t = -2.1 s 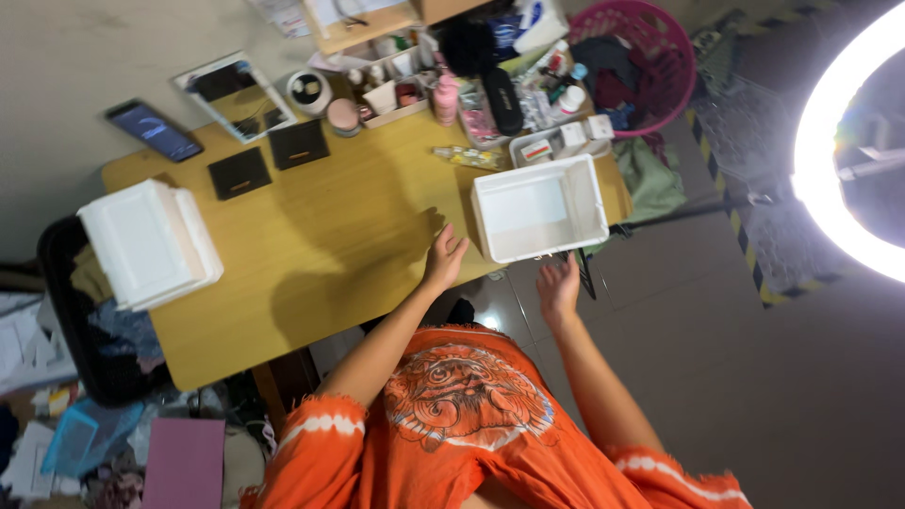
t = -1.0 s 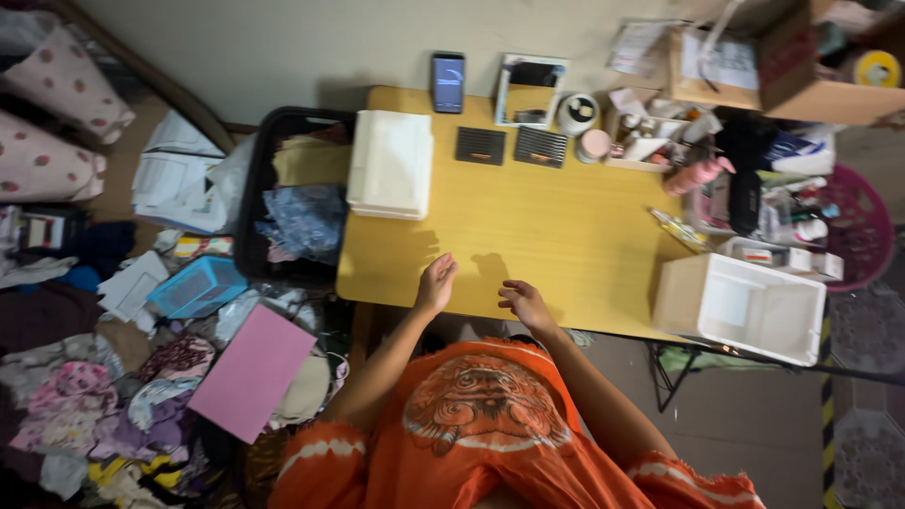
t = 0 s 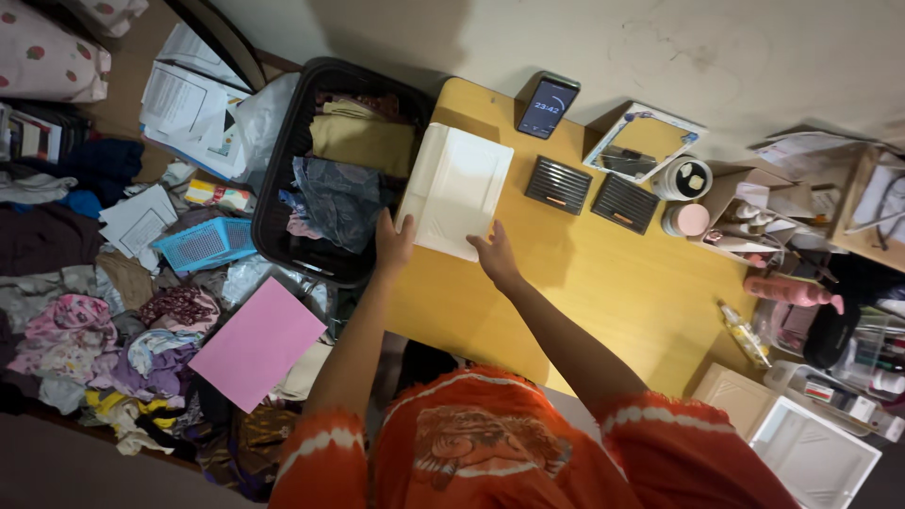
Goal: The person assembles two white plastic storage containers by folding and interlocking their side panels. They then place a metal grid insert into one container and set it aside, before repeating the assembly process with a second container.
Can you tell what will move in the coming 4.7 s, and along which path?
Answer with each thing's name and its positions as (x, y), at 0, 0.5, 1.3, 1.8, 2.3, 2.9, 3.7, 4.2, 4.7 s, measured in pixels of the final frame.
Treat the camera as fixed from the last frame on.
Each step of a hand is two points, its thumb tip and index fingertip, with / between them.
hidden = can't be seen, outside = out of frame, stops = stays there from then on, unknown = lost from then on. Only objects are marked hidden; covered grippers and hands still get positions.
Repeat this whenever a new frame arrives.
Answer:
white foldable plastic storage container: (457, 191) (458, 189) (540, 254) (610, 334) (644, 387) (634, 360) (623, 355) (629, 351) (633, 353)
left hand: (411, 215)/(386, 205) (412, 206)/(403, 201) (495, 282)/(491, 270) (588, 310)/(581, 293) (670, 362)/(664, 361) (638, 351)/(633, 347) (624, 348)/(611, 332) (616, 378)/(613, 334) (617, 381)/(616, 342)
right hand: (468, 236)/(490, 220) (463, 226)/(482, 218) (576, 285)/(567, 289) (674, 392)/(669, 378) (748, 451)/(742, 423) (723, 401)/(722, 396) (705, 386)/(707, 379) (691, 413)/(700, 403) (719, 416)/(730, 411)

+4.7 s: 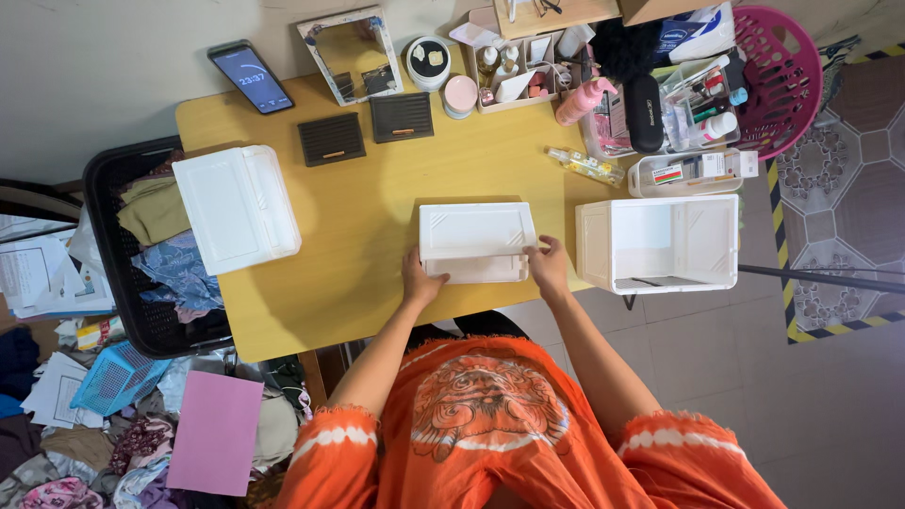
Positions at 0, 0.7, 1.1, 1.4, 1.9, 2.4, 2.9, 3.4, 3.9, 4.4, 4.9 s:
left hand: (447, 277)/(424, 246) (430, 218)/(419, 198) (426, 208)/(426, 214) (427, 210)/(425, 215) (428, 231)/(414, 215) (431, 250)/(422, 230) (419, 218)/(420, 192) (429, 208)/(435, 199) (434, 210)/(437, 203) (433, 209)/(424, 230) (432, 209)/(432, 230)
right hand: (527, 249)/(542, 237) (533, 205)/(537, 196) (528, 203)/(529, 205) (525, 214)/(549, 199) (479, 242)/(497, 229) (476, 234)/(490, 225) (446, 240)/(447, 222) (436, 240)/(440, 214) (432, 239)/(436, 212) (432, 244)/(426, 229) (431, 247)/(422, 226)

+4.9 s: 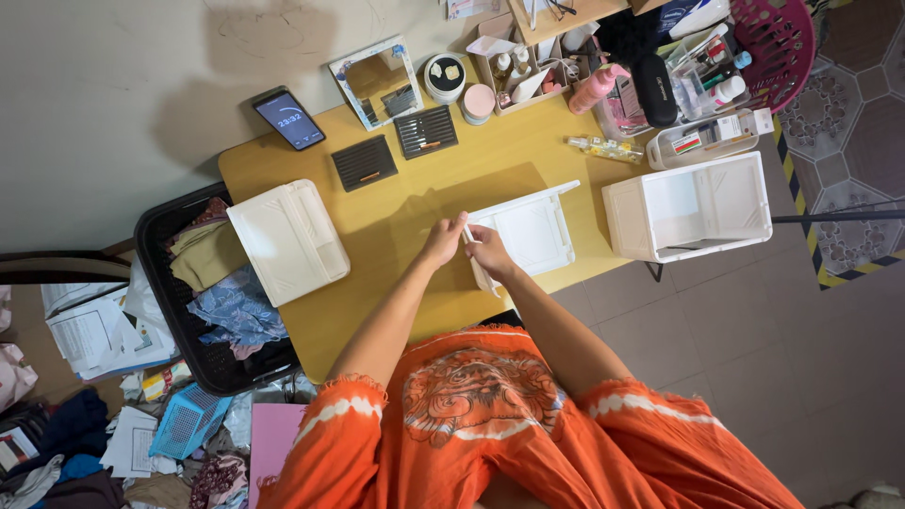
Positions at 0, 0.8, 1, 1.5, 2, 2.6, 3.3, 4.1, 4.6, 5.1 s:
white foldable plastic storage container: (520, 236) (521, 237) (522, 238) (523, 238) (514, 237) (511, 239) (515, 234) (516, 244) (510, 251) (500, 255)
left hand: (463, 214)/(465, 235) (464, 216)/(464, 225) (466, 214)/(460, 234) (465, 213)/(456, 235) (471, 224)/(465, 223) (472, 244)/(457, 215) (479, 237)/(452, 206) (468, 236)/(475, 230) (514, 234)/(513, 217) (531, 220)/(531, 201)
right hand: (467, 251)/(455, 232) (468, 237)/(470, 222) (467, 235)/(465, 225) (470, 243)/(462, 225) (482, 249)/(487, 225) (496, 256)/(511, 229) (519, 249)/(525, 224) (564, 216)/(562, 201) (546, 218)/(541, 193) (542, 225)/(529, 198)

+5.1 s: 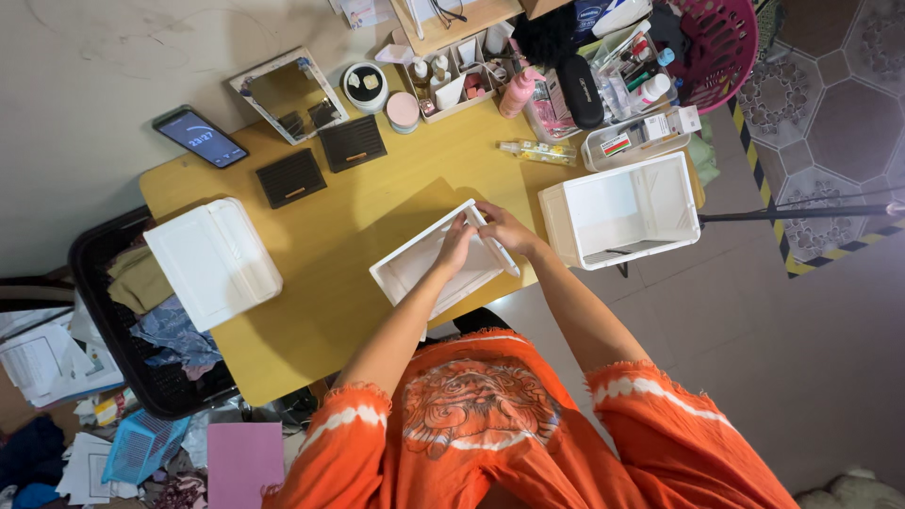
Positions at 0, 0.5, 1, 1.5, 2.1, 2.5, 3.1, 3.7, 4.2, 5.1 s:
left hand: (474, 228)/(476, 207) (477, 222)/(475, 207) (479, 225)/(482, 210) (457, 220)/(456, 198) (460, 213)/(467, 203) (461, 213)/(467, 208) (463, 216)/(469, 205) (453, 233)/(449, 208) (397, 257)/(384, 237) (381, 277)/(384, 252)
right hand: (482, 234)/(470, 206) (478, 237)/(468, 207) (483, 241)/(471, 209) (473, 229)/(477, 215) (472, 216)/(473, 211) (472, 216)/(476, 212) (471, 216)/(472, 210) (475, 228)/(483, 196) (440, 273)/(439, 252) (432, 239)/(435, 240)

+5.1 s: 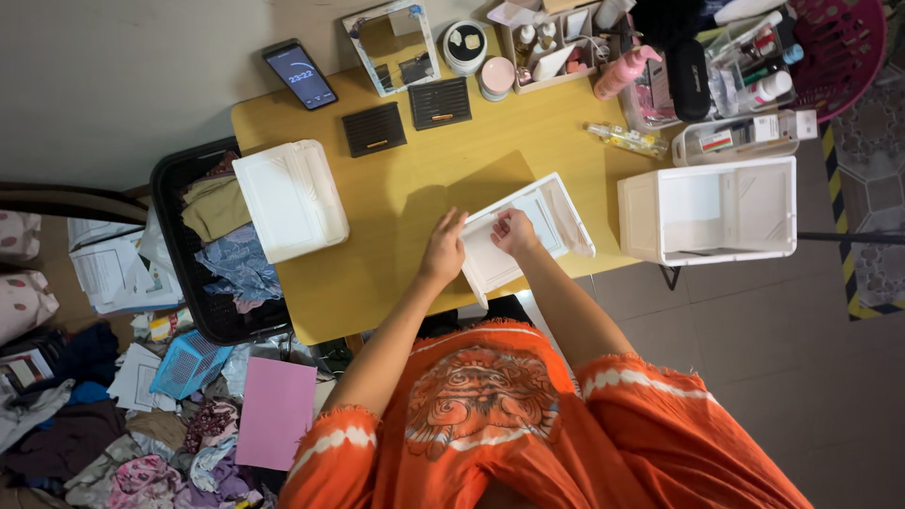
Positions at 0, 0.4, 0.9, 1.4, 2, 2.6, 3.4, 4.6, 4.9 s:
white foldable plastic storage container: (520, 236) (522, 232) (524, 199) (517, 204) (522, 206) (532, 195) (555, 191) stops
left hand: (456, 238)/(463, 214) (455, 227)/(456, 217) (486, 222)/(477, 196) (480, 265)/(481, 259) (481, 268)/(455, 224) (488, 237)/(473, 207) (499, 237)/(502, 217) (495, 226)/(498, 208) (497, 221)/(486, 202)
right hand: (502, 212)/(505, 213) (514, 220)/(510, 220) (540, 227)/(538, 227) (529, 242)/(542, 238) (499, 263)/(494, 255) (493, 245)/(489, 233) (514, 236)/(503, 229) (495, 237)/(495, 228) (496, 235)/(493, 231)

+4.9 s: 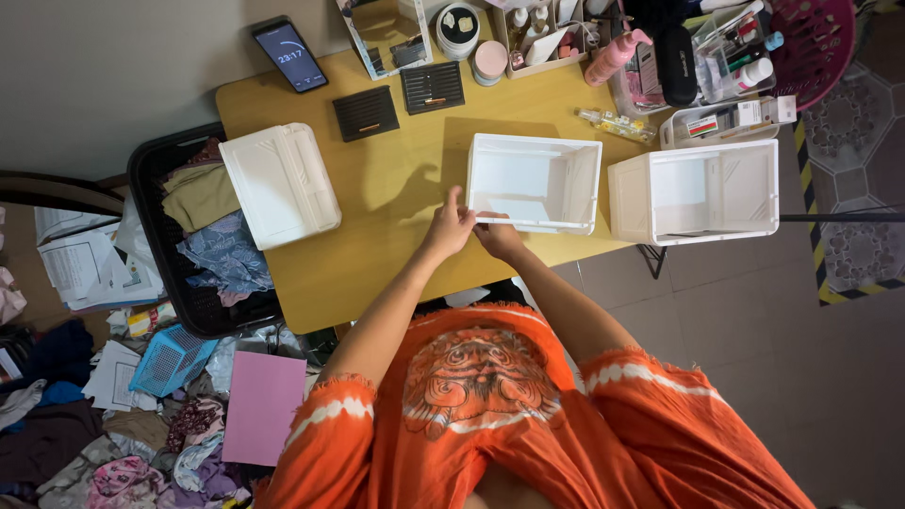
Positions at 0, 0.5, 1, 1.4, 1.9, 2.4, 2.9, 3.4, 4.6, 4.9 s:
left hand: (472, 211)/(461, 192) (476, 210)/(480, 210) (479, 210)/(479, 214) stops
right hand: (472, 225)/(470, 221) (467, 228)/(476, 225) (473, 219)/(474, 223) (476, 253)/(487, 231) (488, 228)/(485, 220) (479, 230)/(481, 220) stops

